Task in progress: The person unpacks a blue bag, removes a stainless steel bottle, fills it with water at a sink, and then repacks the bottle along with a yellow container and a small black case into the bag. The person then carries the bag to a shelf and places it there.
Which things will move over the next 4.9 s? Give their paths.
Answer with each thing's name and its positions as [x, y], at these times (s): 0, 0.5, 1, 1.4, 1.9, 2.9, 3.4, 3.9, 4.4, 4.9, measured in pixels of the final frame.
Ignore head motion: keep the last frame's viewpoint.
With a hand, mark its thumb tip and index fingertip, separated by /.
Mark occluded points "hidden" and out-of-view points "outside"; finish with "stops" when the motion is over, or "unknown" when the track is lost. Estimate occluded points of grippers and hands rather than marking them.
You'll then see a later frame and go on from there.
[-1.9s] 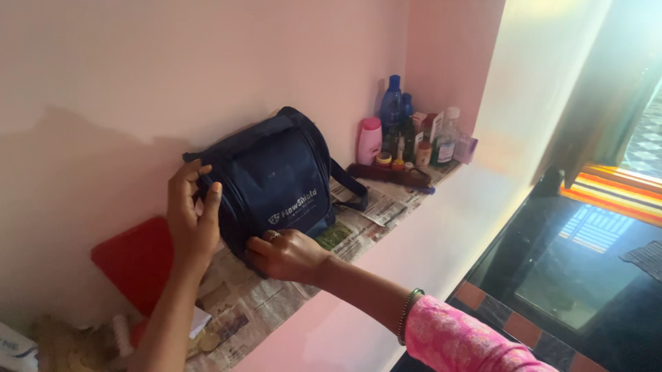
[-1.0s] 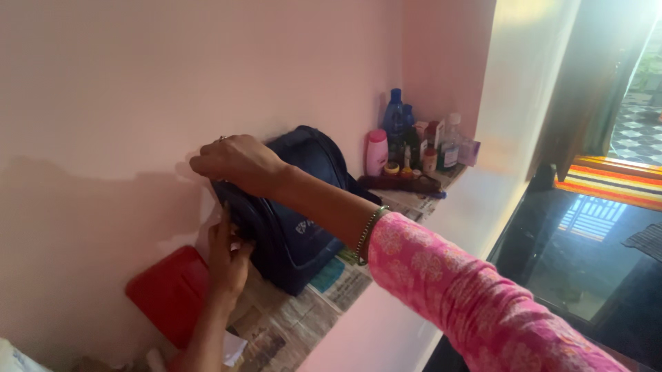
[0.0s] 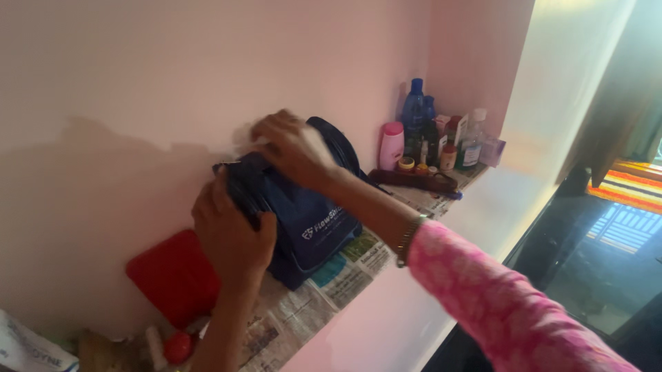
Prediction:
navy blue lunch bag: [298, 205] [296, 203] [293, 199] [298, 200] [326, 195] [332, 176] [308, 182] [301, 188] [296, 195] [293, 187]
stainless steel bottle: hidden hidden hidden hidden hidden [323, 185] [323, 185] [327, 188] [336, 154] [361, 176]
steel bottle cap: hidden hidden hidden hidden hidden [320, 167] [320, 167] [327, 171] [340, 102] [386, 104]
left hand: [263, 211]/[221, 172] [356, 201]/[353, 163] [326, 219]/[340, 172] [336, 236]/[350, 177] [366, 250]/[356, 178] [221, 73]/[222, 67] [280, 144]/[267, 71] [294, 156]/[270, 100] [262, 175]/[273, 118] [256, 167]/[264, 110]
right hand: [257, 148]/[258, 138] [366, 189]/[361, 175] [358, 219]/[356, 208] [358, 226]/[355, 217] [367, 157]/[366, 153] [310, 120]/[306, 109] [322, 151]/[315, 121] [317, 196]/[320, 159] [323, 122]/[331, 83] [363, 92]/[391, 67]

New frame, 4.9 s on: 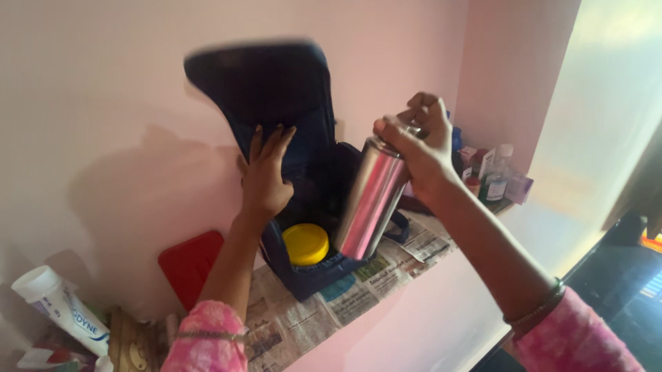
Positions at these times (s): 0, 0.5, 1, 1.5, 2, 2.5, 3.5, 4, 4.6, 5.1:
navy blue lunch bag: [308, 202] [294, 206] [344, 233] stops
stainless steel bottle: [372, 198] [365, 211] [377, 196] [331, 226] [342, 267] [337, 271] [343, 288] [342, 286] [340, 276] [346, 287]
steel bottle cap: [401, 134] [391, 141] [406, 109] [337, 159] [342, 188] [344, 199] [367, 220] [355, 214] [356, 201] [369, 220]
left hand: [280, 180]/[293, 130] [283, 201]/[279, 177] [226, 162]/[236, 146] [368, 238]/[319, 192] [365, 277]/[338, 218] [365, 284]/[329, 225] [366, 308]/[346, 242] [366, 301]/[343, 233] [363, 294]/[332, 229] [360, 311]/[348, 242]
right hand: [379, 123]/[408, 102] [369, 136]/[395, 114] [391, 105]/[413, 71] [320, 168]/[338, 160] [332, 208]/[323, 195] [336, 226]/[337, 200] [377, 246]/[350, 235] [343, 234]/[341, 213] [349, 225]/[327, 200] [385, 246]/[342, 221]

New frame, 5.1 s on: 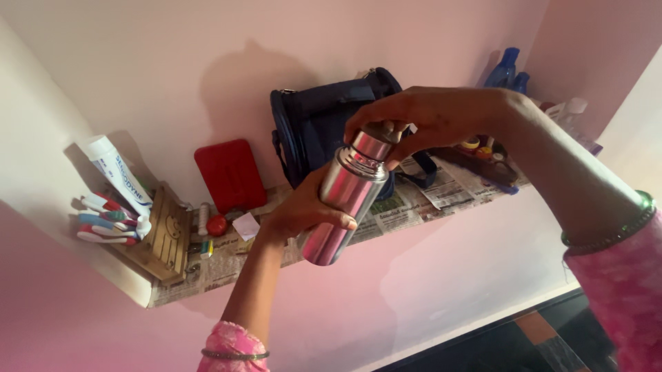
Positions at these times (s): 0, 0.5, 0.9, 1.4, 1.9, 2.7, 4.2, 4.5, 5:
stainless steel bottle: [344, 205] [345, 180] [350, 178] [376, 186] [478, 243] hidden hidden hidden hidden
steel bottle cap: [374, 139] [389, 93] [386, 124] [412, 134] [538, 202] hidden hidden hidden hidden
left hand: [351, 227]/[357, 166] [362, 220]/[349, 149] [370, 210]/[344, 143] [399, 205]/[372, 147] [491, 285]/[487, 200] unknown
right hand: [382, 165]/[345, 135] [391, 110]/[377, 64] [408, 126]/[376, 109] [443, 136]/[404, 111] [579, 214]/[537, 178] unknown

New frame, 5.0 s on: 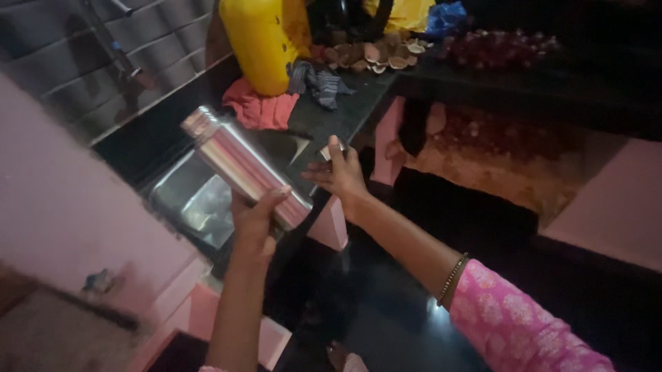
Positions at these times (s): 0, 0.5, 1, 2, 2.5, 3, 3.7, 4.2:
stainless steel bottle: [250, 170] [228, 150] [224, 169] [218, 169] [215, 157] [218, 164] [233, 165] [209, 171]
steel bottle cap: [331, 153] [269, 115] [234, 146] [231, 172] [231, 167] [235, 172] [234, 174] [199, 124]
left hand: [284, 194]/[258, 173] [247, 156]/[236, 151] [235, 169]/[224, 172] [199, 159]/[219, 169] [196, 145]/[216, 155] [193, 157]/[218, 162] [229, 150]/[217, 171] [232, 183]/[186, 174]
right hand: [333, 137]/[330, 149] [269, 105]/[272, 106] [229, 149]/[227, 140] [224, 169]/[223, 171] [223, 160]/[225, 165] [226, 165]/[227, 172] [224, 167]/[223, 174] [199, 123]/[188, 121]

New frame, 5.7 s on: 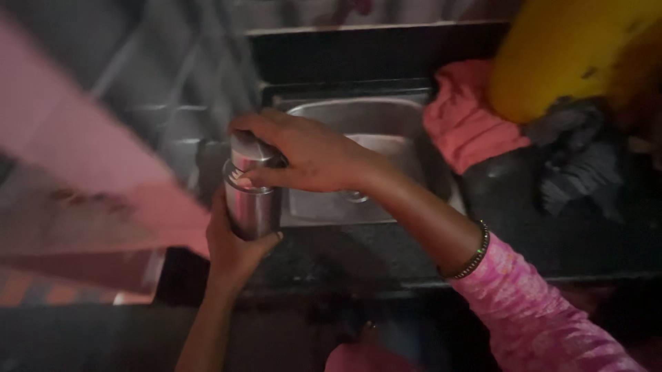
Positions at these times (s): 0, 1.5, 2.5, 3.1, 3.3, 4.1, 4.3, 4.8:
stainless steel bottle: [252, 202] outside hidden hidden hidden hidden hidden hidden

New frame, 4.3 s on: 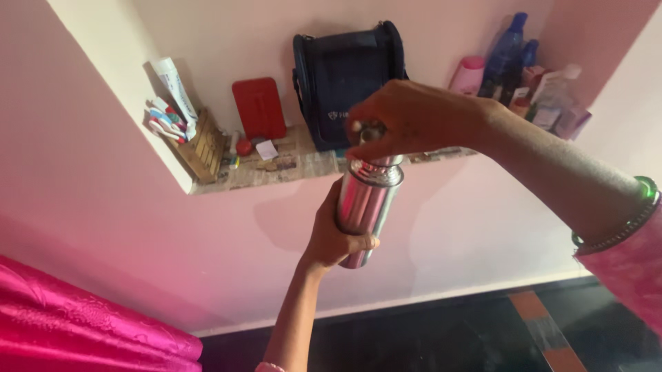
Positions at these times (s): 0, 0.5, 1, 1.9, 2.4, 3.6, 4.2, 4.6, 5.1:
stainless steel bottle: [365, 212] [364, 147] [349, 130] [342, 117] [346, 108] [360, 110] [364, 109] [388, 107] [420, 94]
steel bottle cap: [380, 146] [377, 80] [363, 77] [355, 70] [359, 69] [380, 66] [385, 65] [407, 60] [442, 48]
left hand: [375, 244]/[361, 179] [364, 178]/[357, 120] [357, 153]/[345, 107] [350, 144]/[340, 100] [356, 137]/[340, 94] [366, 137]/[358, 91] [372, 133]/[363, 87] [393, 129]/[385, 84] [428, 117]/[414, 70]
right hand: [356, 159]/[357, 137] [390, 99]/[369, 95] [343, 84]/[344, 68] [353, 86]/[343, 62] [343, 82]/[356, 62] [372, 62]/[367, 54] [391, 72]/[389, 49] [396, 50]/[408, 52] [431, 73]/[437, 53]

